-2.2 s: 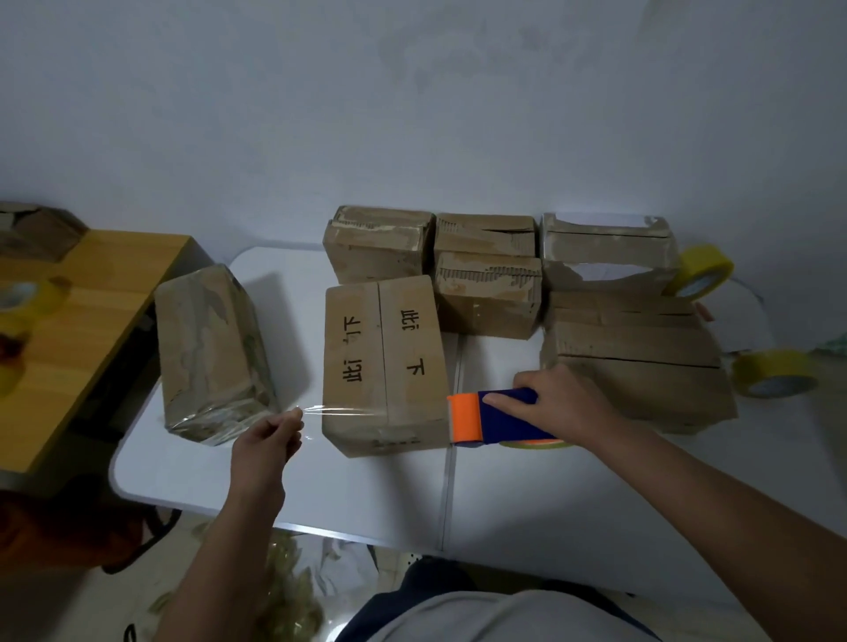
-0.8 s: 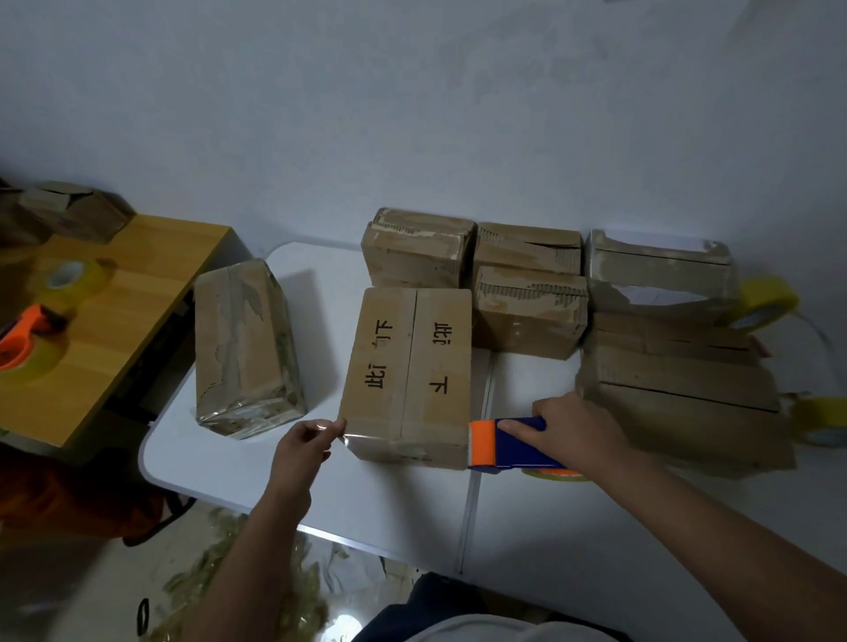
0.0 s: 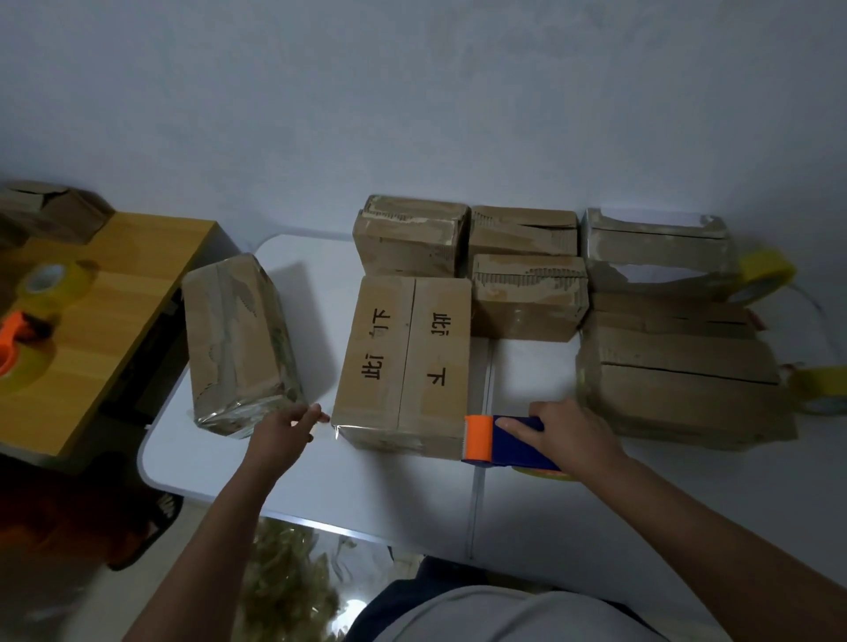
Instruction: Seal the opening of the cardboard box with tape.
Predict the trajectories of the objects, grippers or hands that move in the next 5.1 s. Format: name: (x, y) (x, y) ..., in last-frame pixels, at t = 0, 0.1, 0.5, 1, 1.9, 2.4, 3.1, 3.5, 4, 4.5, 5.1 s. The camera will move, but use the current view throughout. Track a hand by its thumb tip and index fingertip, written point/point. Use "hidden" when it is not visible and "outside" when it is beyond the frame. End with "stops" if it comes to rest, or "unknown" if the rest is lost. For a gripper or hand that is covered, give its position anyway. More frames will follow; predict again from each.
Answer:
blue and orange tape dispenser: (519, 442) (519, 443) (521, 442) (559, 453) (551, 438) (557, 465) stops
left hand: (315, 407)/(325, 421) (299, 399)/(297, 394) (445, 408)/(453, 372) (444, 408)/(452, 373) (473, 414)/(472, 416) (473, 414)/(469, 417) (443, 440)/(449, 402) (446, 455)/(453, 397) (437, 448)/(454, 395) (438, 449)/(454, 398) (433, 455)/(454, 401)
right hand: (501, 419)/(529, 426) (502, 419)/(530, 426) (508, 416)/(539, 429) (551, 427)/(587, 445) (546, 414)/(563, 412) (522, 427)/(516, 422) (496, 422)/(492, 425) (495, 416)/(492, 423) (472, 403)/(468, 412) (472, 431)/(465, 406) (448, 445)/(463, 410)

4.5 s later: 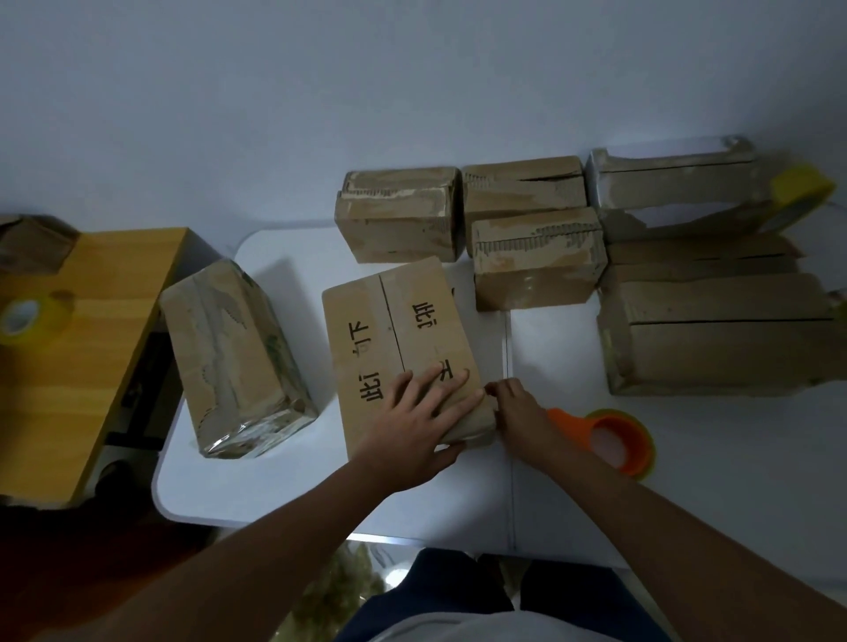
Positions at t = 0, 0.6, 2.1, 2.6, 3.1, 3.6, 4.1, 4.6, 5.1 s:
cardboard box with black Chinese characters: (405, 360) (406, 364) (400, 365) (399, 365) (403, 363) (396, 368) (383, 406) (398, 384) (407, 372)
left hand: (464, 445)/(473, 387) (459, 451)/(474, 391) (343, 446)/(350, 449) (336, 448)/(348, 441) (357, 461)/(349, 416) (344, 436)/(318, 386) (463, 423)/(414, 346) (436, 413)/(420, 356) (404, 408)/(393, 349)
right hand: (496, 416)/(485, 391) (473, 438)/(484, 397) (379, 457)/(363, 402) (380, 457)/(364, 403) (380, 455)/(366, 400) (402, 393)/(395, 340) (502, 384)/(503, 363) (507, 381)/(496, 382) (503, 358)/(503, 342)

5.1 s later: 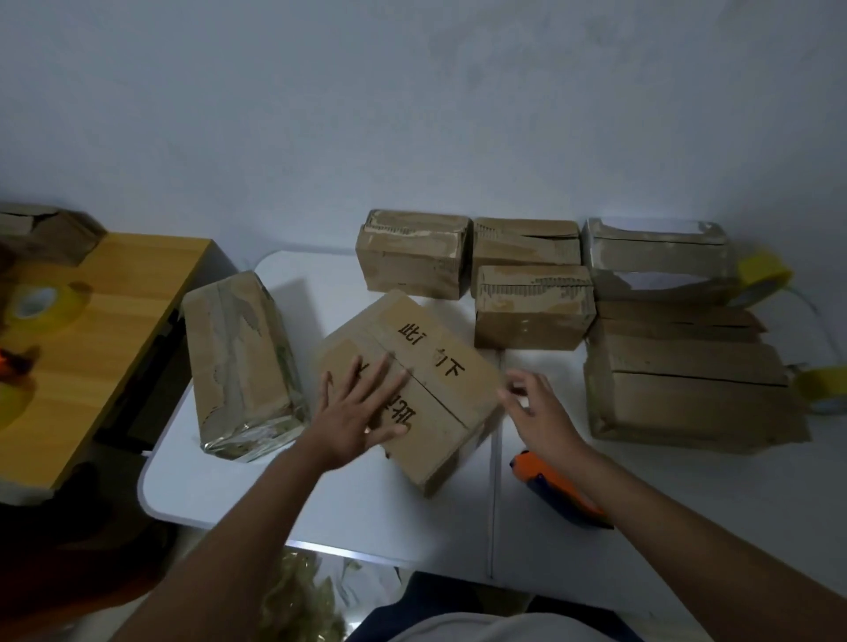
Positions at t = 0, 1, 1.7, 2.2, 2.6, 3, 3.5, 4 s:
cardboard box with black Chinese characters: (410, 390) (423, 373) (421, 366) stops
blue and orange tape dispenser: (559, 487) (565, 454) (589, 427) (571, 426) (596, 432) (583, 422) (564, 428) (567, 416)
left hand: (404, 423)/(400, 368) (432, 449)/(444, 405) (510, 378)/(524, 396) (491, 388)/(503, 402) (355, 386)/(365, 395) (354, 409)/(357, 418) (332, 411)/(338, 421) (344, 417)/(348, 424)
right hand: (500, 386)/(500, 373) (579, 459)/(579, 446) (602, 408)/(595, 419) (561, 399)/(573, 410) (580, 406)/(594, 413) (558, 396)/(586, 403) (547, 403)/(569, 412) (544, 393)/(573, 397)

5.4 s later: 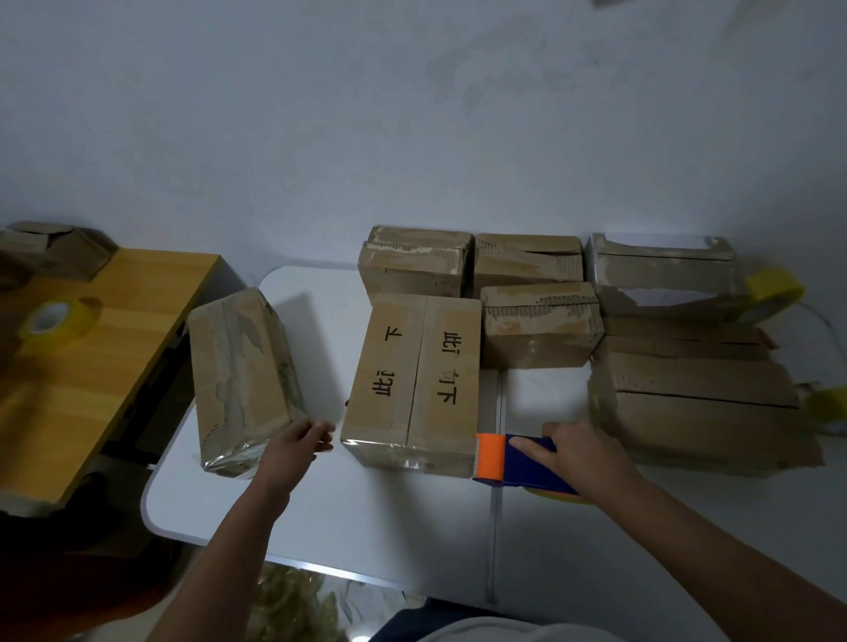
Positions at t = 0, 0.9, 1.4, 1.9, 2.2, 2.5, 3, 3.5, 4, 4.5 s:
cardboard box with black Chinese characters: (414, 383) (412, 382) (400, 387) (395, 392) (393, 389) (396, 391) (398, 389) stops
blue and orange tape dispenser: (529, 465) (539, 463) (561, 469) (545, 460) (562, 463) (577, 479) (584, 487) stops
left hand: (322, 424)/(334, 434) (447, 430)/(455, 393) (448, 431)/(446, 388) (479, 431)/(483, 425) (479, 432)/(481, 427) (479, 433)/(482, 428) (479, 436)/(477, 430) (451, 452)/(449, 405) (449, 478)/(444, 410) (437, 473)/(451, 411)
right hand: (513, 437)/(543, 446) (527, 439)/(557, 450) (545, 440)/(580, 452) (544, 436)/(565, 434) (554, 438)/(574, 445) (572, 485)/(586, 482) (492, 436)/(483, 440) (504, 437)/(495, 449) (497, 435)/(491, 445) (473, 422)/(474, 437)

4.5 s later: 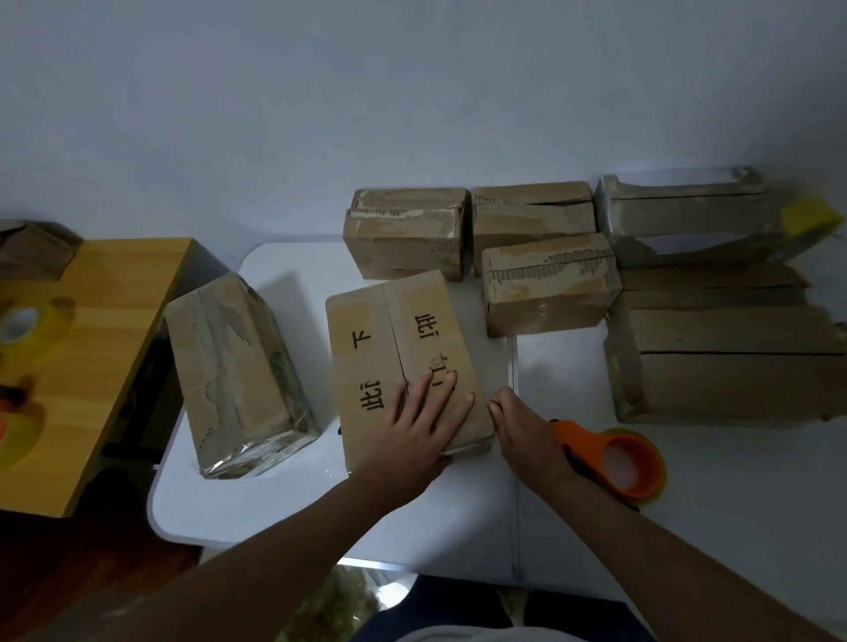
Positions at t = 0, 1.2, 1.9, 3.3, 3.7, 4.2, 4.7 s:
left hand: (452, 458)/(462, 393) (469, 453)/(470, 387) (312, 475)/(339, 469) (341, 467)/(348, 453) (334, 482)/(353, 430) (327, 499)/(340, 468) (361, 474)/(345, 420)
right hand: (486, 402)/(489, 418) (486, 461)/(493, 423) (375, 473)/(360, 411) stops

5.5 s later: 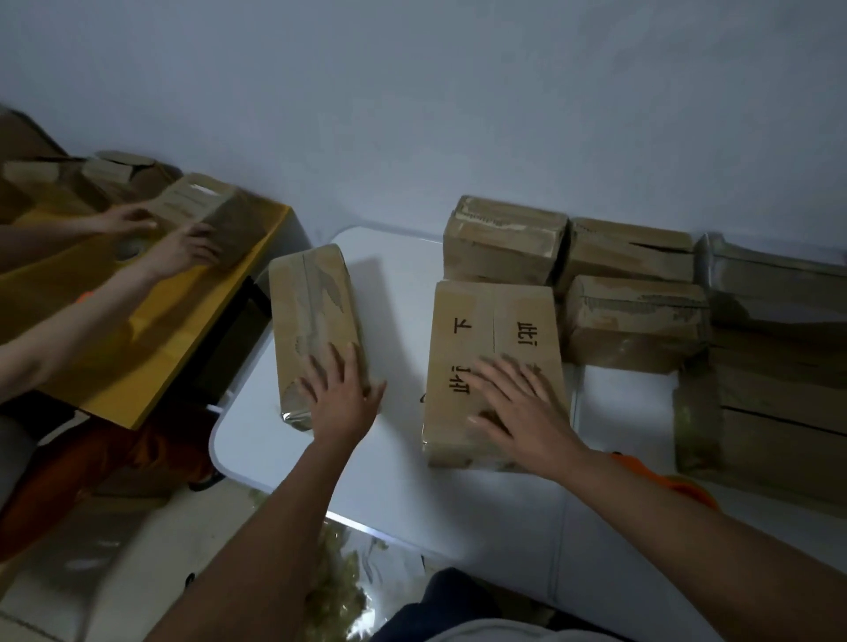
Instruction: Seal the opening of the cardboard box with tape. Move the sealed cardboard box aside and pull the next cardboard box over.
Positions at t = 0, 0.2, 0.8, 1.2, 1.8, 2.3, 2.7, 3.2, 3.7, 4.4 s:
cardboard box with black Chinese characters: (494, 375) (494, 377) (464, 377) (376, 381) (331, 365) stops
blue and orange tape dispenser: (664, 482) (664, 482) (664, 482) (671, 485) (680, 489) (719, 489) outside outside outside outside
long taped cardboard box: (315, 335) (332, 321) (355, 254) stops
small cardboard box with torn top: (635, 323) (635, 323) (635, 323) (635, 323) (635, 323) (635, 323) (640, 317) (630, 338) (634, 455) (641, 466)
left hand: (379, 377)/(347, 344) (380, 374)/(359, 333) (419, 308)/(420, 272) (444, 402)/(434, 344) (494, 412)/(518, 372) (526, 429)/(549, 396) (621, 360)/(640, 322) (606, 357)/(636, 315) (607, 439)/(632, 425) (621, 403)/(638, 418)
right hand: (471, 413)/(465, 371) (528, 385)/(539, 347) (536, 356)/(523, 360) (494, 375)/(478, 388) (621, 495)/(642, 503) (673, 503)/(671, 494) (806, 427)/(771, 430) outside/(819, 389) (738, 387)/(725, 427) (741, 409)/(717, 436)

